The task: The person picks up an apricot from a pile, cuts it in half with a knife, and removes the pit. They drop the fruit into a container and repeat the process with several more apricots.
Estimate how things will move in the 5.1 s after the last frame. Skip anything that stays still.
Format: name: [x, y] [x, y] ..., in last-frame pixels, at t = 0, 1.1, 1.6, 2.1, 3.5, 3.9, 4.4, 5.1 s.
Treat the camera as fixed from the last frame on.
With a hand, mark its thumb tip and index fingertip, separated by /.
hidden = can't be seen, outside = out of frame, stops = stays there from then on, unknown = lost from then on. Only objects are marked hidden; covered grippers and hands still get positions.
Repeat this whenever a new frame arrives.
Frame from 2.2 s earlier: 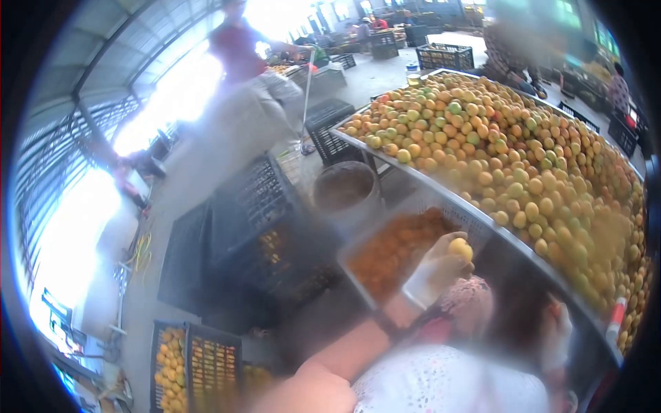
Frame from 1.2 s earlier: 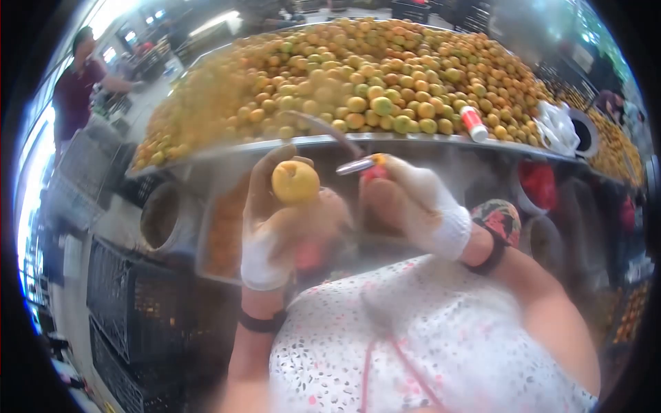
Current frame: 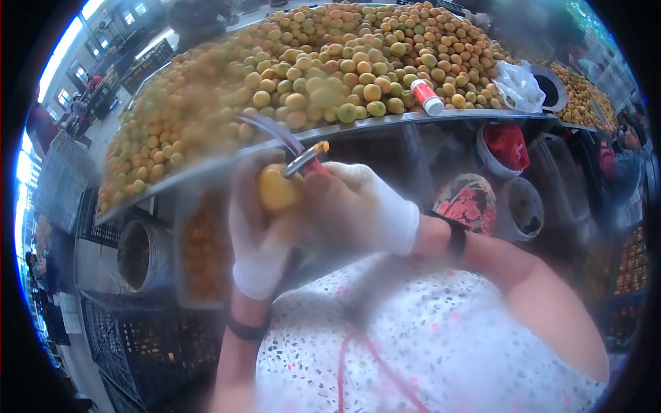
red-handled curved knife: [302, 155] [331, 147] [342, 142] [350, 148] [353, 101] [343, 118] [344, 123] [313, 169]
yellow apricot: [280, 188] [313, 121] [324, 119] [327, 131] [329, 151] [337, 165] [331, 180] [321, 165]
left hand: [290, 216]/[276, 153] [307, 121]/[332, 114] [312, 120]/[331, 118] [321, 126]/[335, 123] [273, 155]/[306, 148] [347, 179]/[345, 164] [317, 168]/[337, 157] [322, 172]/[333, 153]
right hand: [308, 181]/[304, 186] [338, 176]/[353, 168] [350, 175]/[355, 150] [366, 178]/[354, 162] [332, 144]/[329, 131] [343, 142]/[338, 147] [342, 150]/[334, 137] [346, 180]/[324, 146]

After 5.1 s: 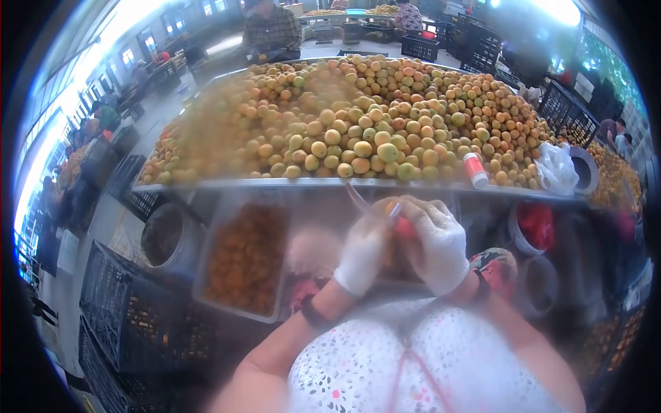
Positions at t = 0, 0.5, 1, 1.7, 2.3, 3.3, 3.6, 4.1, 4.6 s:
red-handled curved knife: [387, 217] [386, 208] [381, 207] [379, 217] [416, 204] [401, 196] [397, 186] [396, 193] [405, 188]
yellow apricot: [390, 215] [383, 223] [378, 225] [385, 235] [243, 240] hidden hidden hidden hidden
orange apricot: hidden hidden hidden hidden hidden hidden [337, 161] [378, 193] [386, 188]
left hand: [388, 221]/[398, 206] [380, 218]/[390, 208] [382, 226]/[385, 219] [383, 224]/[389, 220] [228, 214]/[227, 213] [271, 120]/[275, 121] [330, 164]/[336, 145] [384, 204]/[382, 182] [389, 203]/[388, 172]
right hand: [410, 232]/[403, 201] [393, 234]/[389, 202] [392, 238]/[387, 205] [388, 239]/[386, 208] [414, 222]/[421, 203] [402, 211]/[402, 200] [400, 201]/[399, 194] [402, 209]/[405, 209] [405, 195]/[396, 207]

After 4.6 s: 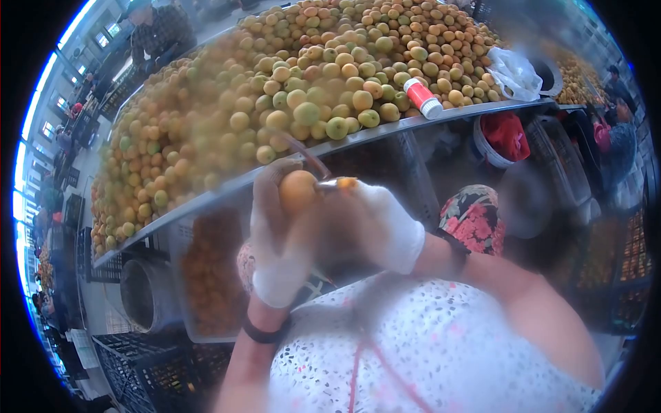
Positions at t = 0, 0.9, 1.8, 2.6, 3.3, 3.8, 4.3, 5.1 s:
red-handled curved knife: [328, 178] [340, 208] [346, 178] [345, 197] [295, 243] [339, 139] [352, 179] hidden
orange apricot: [299, 192] [293, 200] [326, 160] [286, 176] [312, 252] [329, 213] [346, 253] [322, 290]
left hand: [310, 214]/[295, 164] [283, 218]/[295, 161] [291, 172]/[326, 151] [268, 176]/[301, 168] [306, 223]/[336, 209] [347, 230]/[342, 202] [302, 254]/[332, 243] [303, 288]/[314, 275]
right hand: [330, 193]/[326, 206] [349, 233]/[349, 225] [351, 208]/[363, 197] [349, 210]/[348, 204] [302, 263]/[298, 245] [342, 174]/[324, 175] [358, 224]/[345, 205] [343, 235]/[326, 251]

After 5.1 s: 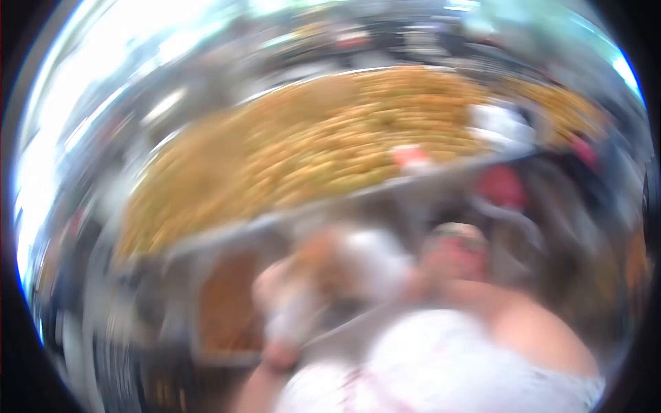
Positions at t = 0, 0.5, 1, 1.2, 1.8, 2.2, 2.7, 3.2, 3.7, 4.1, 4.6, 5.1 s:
red-handled curved knife: hidden hidden [374, 203] [356, 213] [351, 228] [357, 230] [356, 232] [359, 231] [363, 230] [366, 229] [377, 211] [399, 212]
orange apricot: [320, 263] [237, 257] hidden hidden hidden hidden hidden hidden hidden hidden hidden hidden
orange apricot: hidden hidden hidden hidden hidden hidden hidden hidden hidden hidden [271, 188] [366, 205]
left hand: [308, 261]/[317, 258] [233, 252]/[239, 253] [176, 230]/[179, 235] [205, 186]/[201, 183] [236, 163]/[231, 163] [227, 177]/[224, 172] [222, 168]/[218, 165] [227, 155]/[217, 150] [232, 163]/[225, 165] [240, 162]/[234, 156] [263, 189]/[265, 175] [359, 205]/[367, 191]
right hand: [335, 223]/[325, 234] [377, 226]/[375, 213] [375, 220]/[375, 212] [362, 225]/[361, 217] [361, 233]/[358, 228] [364, 237]/[362, 230] [364, 237]/[364, 231] [369, 248]/[369, 247] [373, 250]/[377, 247] [373, 236]/[378, 233] [382, 222]/[382, 219] [404, 233]/[405, 225]

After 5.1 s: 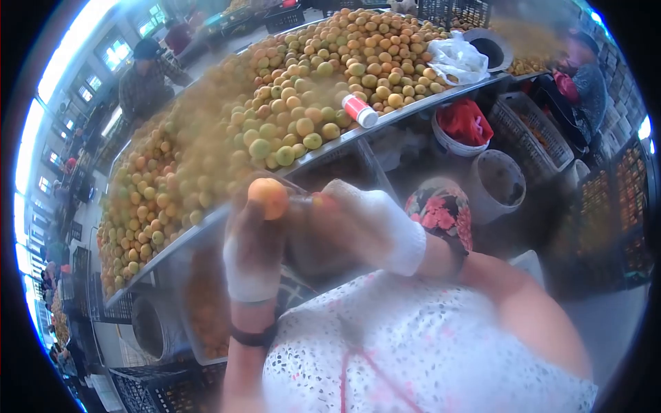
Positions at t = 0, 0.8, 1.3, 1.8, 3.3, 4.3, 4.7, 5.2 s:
red-handled curved knife: [310, 196] [383, 177] [416, 210] [373, 202] [343, 184] [345, 180] [385, 158] [382, 188]
orange apricot: [268, 198] [382, 205] [349, 199] [330, 192] [334, 170] [356, 197] [366, 209] [362, 256]
left hand: [252, 205]/[270, 177] [401, 230]/[377, 178] [354, 221]/[352, 163] [338, 216]/[326, 160] [313, 159]/[349, 169] [353, 204]/[365, 188] [346, 201]/[367, 191] [395, 230]/[393, 208]
right hand: [320, 223]/[324, 209] [392, 210]/[359, 212] [422, 239]/[404, 230] [384, 243]/[394, 232] [342, 207]/[351, 196] [360, 209]/[375, 198] [371, 172]/[373, 169] [379, 205]/[378, 201]

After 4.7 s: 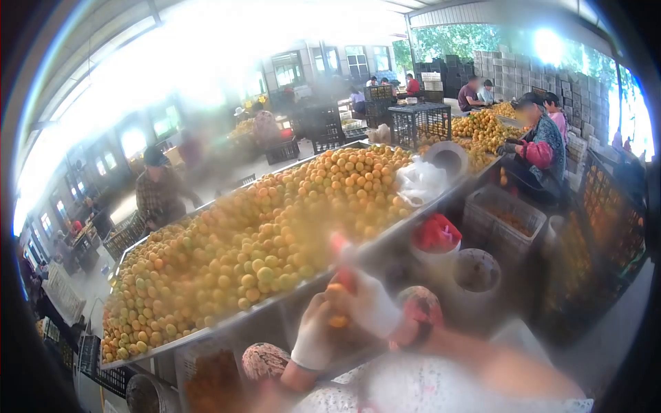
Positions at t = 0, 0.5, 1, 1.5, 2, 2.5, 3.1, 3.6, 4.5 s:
red-handled curved knife: [344, 275] [344, 291] [337, 273] [369, 275] [366, 278] [344, 284] [329, 288] [329, 284] [313, 292]
orange apricot: [337, 305] [336, 332] [337, 319] [338, 321] [340, 323] [341, 326] hidden hidden hidden
left hand: [324, 301]/[338, 296] [358, 317]/[357, 306] [347, 324]/[344, 307] [360, 319]/[352, 290] [361, 301]/[360, 293] [339, 315]/[344, 311] [204, 296]/[197, 289] [267, 241]/[271, 234] [302, 309]/[298, 286]
right hand: [336, 283]/[339, 282] [342, 301]/[344, 300] [345, 291]/[344, 289] [367, 285]/[363, 286] [365, 285]/[358, 289] [345, 300]/[341, 286] [334, 297]/[334, 290] [332, 292]/[334, 291] [323, 303]/[321, 304]

